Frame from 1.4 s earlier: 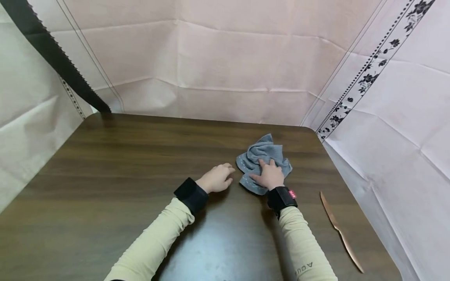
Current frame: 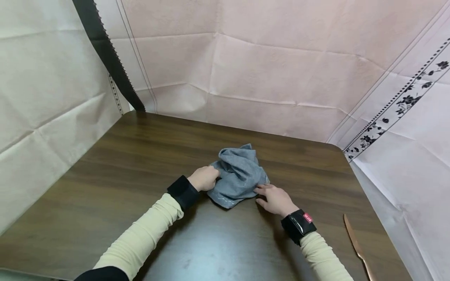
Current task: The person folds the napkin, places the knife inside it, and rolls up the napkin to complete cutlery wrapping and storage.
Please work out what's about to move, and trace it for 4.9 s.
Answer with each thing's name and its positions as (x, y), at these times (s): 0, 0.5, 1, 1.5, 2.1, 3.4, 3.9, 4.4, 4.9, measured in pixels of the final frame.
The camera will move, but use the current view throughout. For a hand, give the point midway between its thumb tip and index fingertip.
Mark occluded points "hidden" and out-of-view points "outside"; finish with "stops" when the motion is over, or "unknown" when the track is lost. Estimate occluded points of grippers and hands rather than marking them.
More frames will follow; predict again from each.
gray cloth napkin: (238, 176) (245, 177) (244, 176) (243, 169) (244, 171) (254, 167) (248, 164) (247, 169) (247, 170)
left hand: (212, 180) (191, 176) (187, 172) (247, 197) (216, 170) (230, 143) (233, 173) (209, 183) (201, 167)
right hand: (255, 195) (280, 190) (282, 192) (263, 199) (280, 197) (292, 154) (259, 181) (272, 186) (274, 185)

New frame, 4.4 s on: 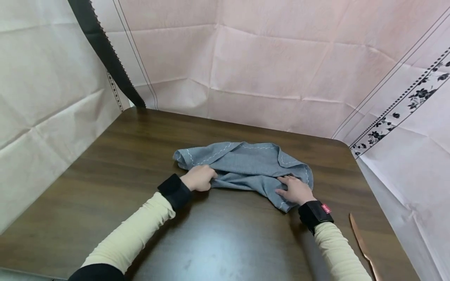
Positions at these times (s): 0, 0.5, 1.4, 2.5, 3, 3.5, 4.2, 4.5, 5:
gray cloth napkin: (250, 168) (249, 169) (247, 171) (245, 174) (251, 186) (257, 192) (254, 184) stops
left hand: (210, 182) (202, 165) (202, 158) (217, 186) (200, 169) (203, 160) (219, 209) (234, 199) (229, 192)
right hand: (276, 184) (277, 184) (283, 180) (264, 205) (297, 236) (293, 250) (234, 207) (240, 198) (244, 200)

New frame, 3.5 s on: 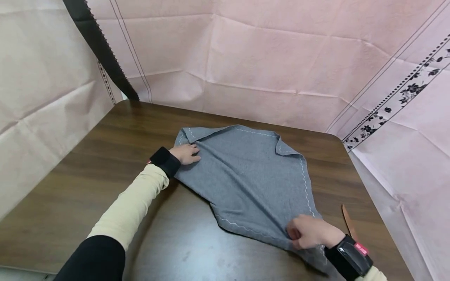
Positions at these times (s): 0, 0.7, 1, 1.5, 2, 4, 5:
gray cloth napkin: (253, 186) (251, 178) (254, 176) (253, 175) (252, 175) (233, 188) (235, 187)
left hand: (199, 154) (216, 203) (231, 192) (226, 186) (209, 181) (187, 159) (193, 161)
right hand: (288, 241) (231, 201) (237, 191) (241, 194) (245, 198) (283, 154) (272, 163)

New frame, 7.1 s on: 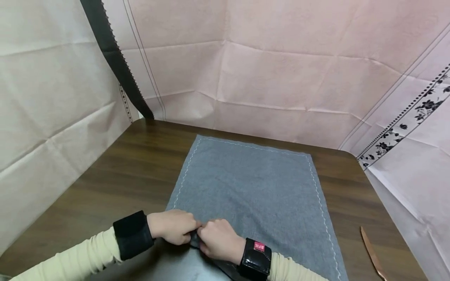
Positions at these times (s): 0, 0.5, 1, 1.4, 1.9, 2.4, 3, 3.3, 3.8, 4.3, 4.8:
gray cloth napkin: (252, 205) (255, 204) (257, 207) (259, 200) (270, 195) (276, 189) (282, 184) (279, 185) (261, 189) (244, 190) (243, 192)
left hand: (189, 237) (195, 205) (216, 211) (229, 219) (241, 212) (247, 207) (250, 200) (250, 202) (240, 217) (236, 232) (214, 213)
right hand: (203, 244) (197, 217) (241, 181) (269, 169) (293, 158) (307, 152) (315, 149) (296, 169) (271, 193) (257, 191) (265, 222)

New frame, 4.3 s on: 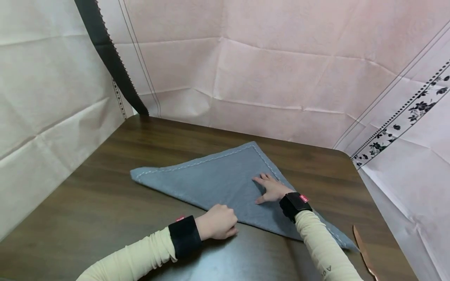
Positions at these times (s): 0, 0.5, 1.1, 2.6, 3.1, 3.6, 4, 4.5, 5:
copper table knife: (370, 269) (370, 269) (370, 269) hidden hidden (367, 251) (343, 228) (330, 226) (321, 225)
left hand: (230, 231) (209, 212) (151, 198) (135, 185) (173, 192) stops
right hand: (252, 190) (260, 221) (306, 232) unknown

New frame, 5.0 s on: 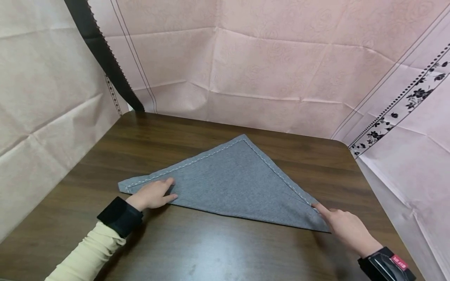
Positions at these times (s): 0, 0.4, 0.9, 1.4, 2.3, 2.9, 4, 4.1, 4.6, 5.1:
copper table knife: (329, 215) (314, 212) (296, 207) (269, 201) (241, 201) (236, 206) (236, 206) (236, 206) (236, 206) (229, 206)
right hand: (314, 212) (306, 211) (288, 204) (262, 199) (236, 202) (233, 206) (234, 205) (234, 205) (234, 205) (208, 190)

